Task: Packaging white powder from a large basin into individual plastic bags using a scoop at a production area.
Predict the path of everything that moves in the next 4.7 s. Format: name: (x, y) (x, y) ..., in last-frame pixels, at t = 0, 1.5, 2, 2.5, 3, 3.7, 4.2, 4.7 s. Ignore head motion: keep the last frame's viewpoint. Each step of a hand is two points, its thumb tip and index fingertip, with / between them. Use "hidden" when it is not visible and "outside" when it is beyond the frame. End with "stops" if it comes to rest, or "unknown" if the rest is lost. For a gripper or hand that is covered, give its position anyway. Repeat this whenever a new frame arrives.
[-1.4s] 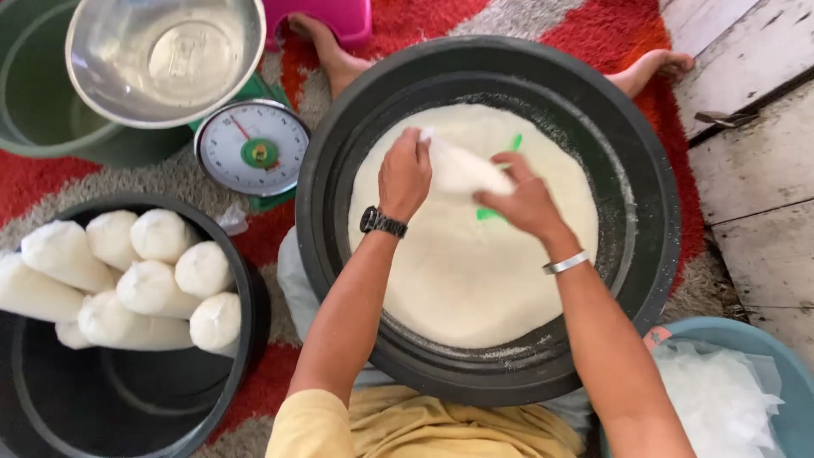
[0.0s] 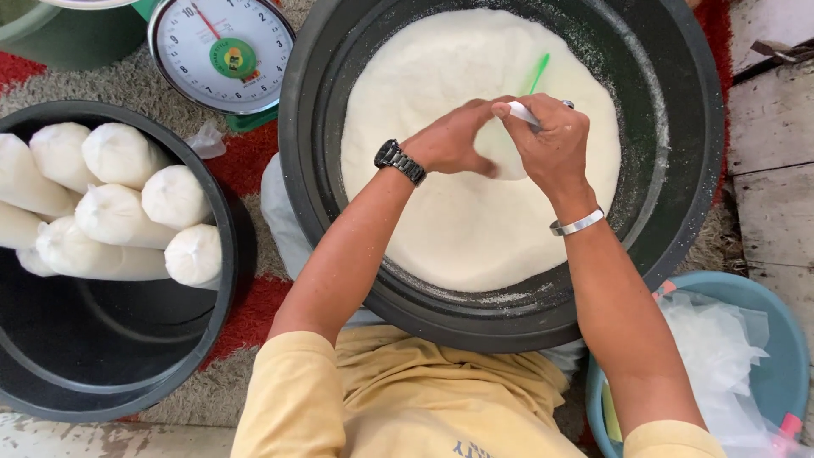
clear plastic bag: (509, 137) (495, 97) (515, 88) (510, 90) (516, 71) (551, 124) (507, 68) (507, 108)
left hand: (494, 174)/(510, 100) (483, 109)/(489, 86) (472, 92)/(475, 82) (466, 88)/(468, 80) (424, 74)/(427, 71) (644, 164)/(649, 157) (491, 63)/(501, 49) (506, 99)/(500, 60)
right hand: (499, 100)/(508, 115) (525, 82)/(528, 77) (576, 56)/(576, 67) (555, 83)/(556, 74) (588, 66)/(585, 76) (556, 101)/(573, 80) (541, 97)/(540, 84) (515, 89)/(502, 94)

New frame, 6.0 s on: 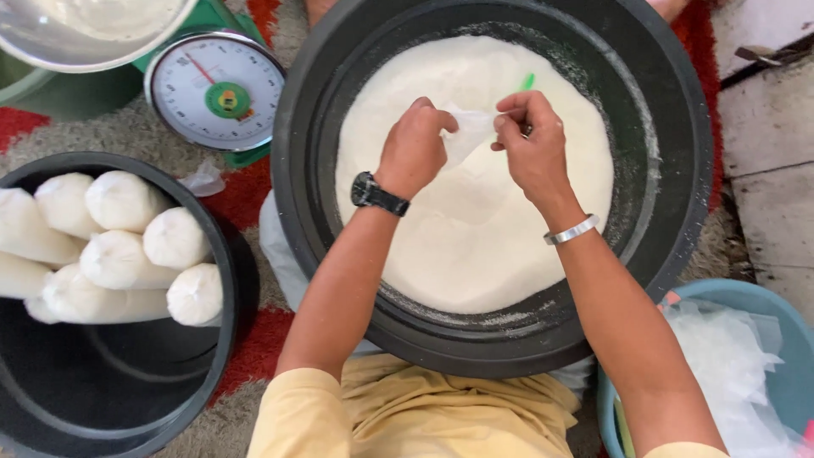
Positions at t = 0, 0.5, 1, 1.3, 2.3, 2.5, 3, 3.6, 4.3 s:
clear plastic bag: (468, 134) (463, 133) (455, 128) (454, 133) (448, 109) (437, 109) (441, 118) (437, 119) (435, 121)
green plastic scoop: (521, 104) (521, 104) (521, 104) (521, 104) (498, 147) (492, 154) (512, 98) (488, 103) (473, 108)
left hand: (434, 142)/(449, 131) (434, 149)/(448, 114) (424, 143)/(443, 116) (424, 153)/(439, 114) (422, 128)/(434, 95) (405, 132)/(416, 94) (410, 134)/(425, 109) (427, 141)/(435, 99) (425, 143)/(431, 99)
right hand: (502, 118)/(501, 107) (508, 127)/(522, 117) (473, 134)/(478, 129) (511, 118)/(526, 112) (492, 151)/(489, 153) (492, 148)/(490, 151) (555, 77)/(551, 76) (518, 91)/(519, 85) (504, 97)/(507, 91)

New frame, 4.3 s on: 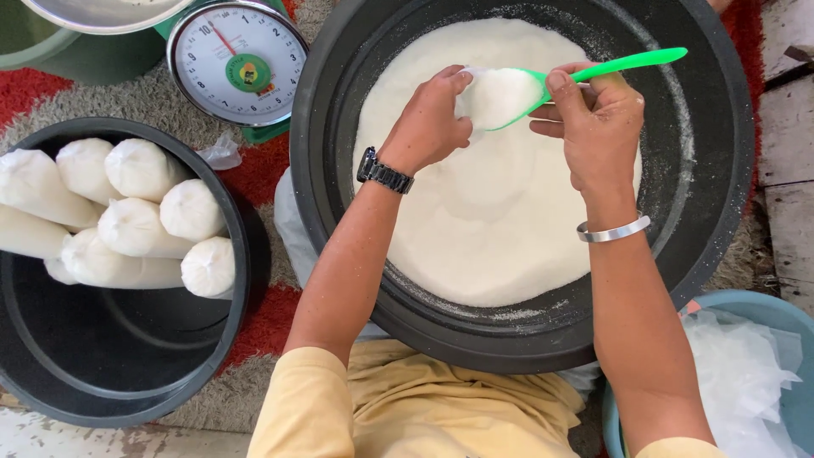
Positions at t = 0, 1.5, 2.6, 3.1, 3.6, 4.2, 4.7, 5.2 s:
green plastic scoop: (555, 83) (549, 83) (548, 84) (546, 84) (547, 83) (546, 83) (547, 86) (576, 79)
right hand: (552, 80)/(555, 73) (543, 82)/(547, 74) (536, 82)/(545, 74) (536, 83)/(544, 74) (536, 83)/(544, 74) (530, 87)/(539, 73) (529, 93)/(541, 73) (574, 78)/(575, 68)

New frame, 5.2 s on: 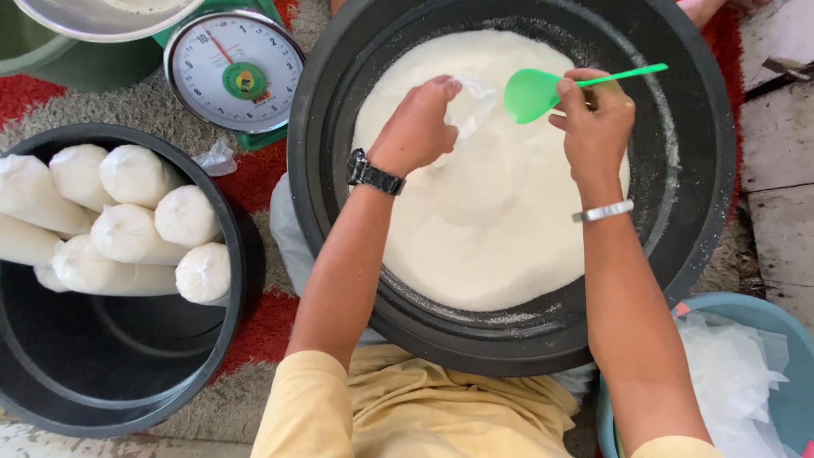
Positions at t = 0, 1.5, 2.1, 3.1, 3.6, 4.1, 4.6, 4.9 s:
clear plastic bag: (471, 109) (472, 110) (466, 109) (457, 113) stops
green plastic scoop: (566, 87) (501, 149) (581, 91) (540, 91) stops
right hand: (564, 85)/(566, 77) (500, 144)/(498, 147) (593, 82)/(589, 79) (535, 91)/(540, 80) (533, 89)/(536, 79) (528, 92)/(535, 81) stops

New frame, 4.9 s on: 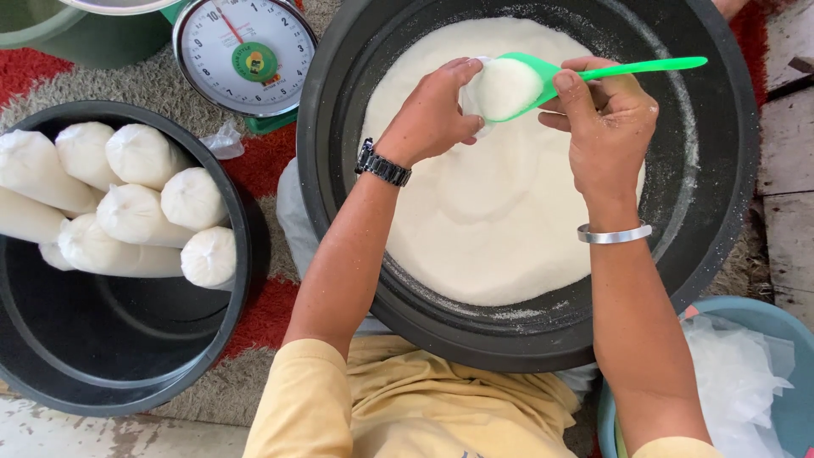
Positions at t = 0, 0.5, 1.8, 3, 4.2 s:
green plastic scoop: (565, 78) (563, 78) (558, 79) (560, 108) (519, 138)
right hand: (557, 78)/(564, 63) (554, 78)/(563, 62) (547, 83)/(558, 67) (556, 119)/(553, 71) (517, 138)/(518, 136)

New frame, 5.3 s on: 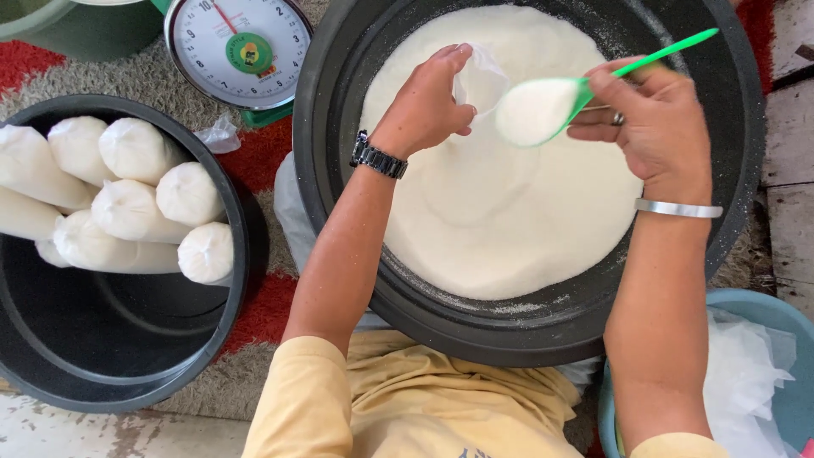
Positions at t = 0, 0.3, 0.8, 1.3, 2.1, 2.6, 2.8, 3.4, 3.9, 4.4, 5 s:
green plastic scoop: (588, 87) (593, 66) (566, 68) (565, 68) (566, 67) (564, 68) (563, 67) (562, 68) (560, 70) stops
right hand: (599, 77)/(598, 68) (604, 59)/(605, 51) (564, 67)/(569, 56) (559, 69)/(567, 57) (560, 66)/(569, 53) (560, 68)/(569, 55) (556, 69)/(567, 54) (554, 71)/(566, 54) (551, 73)/(564, 55) (547, 75)/(559, 55) (542, 76)/(553, 57)

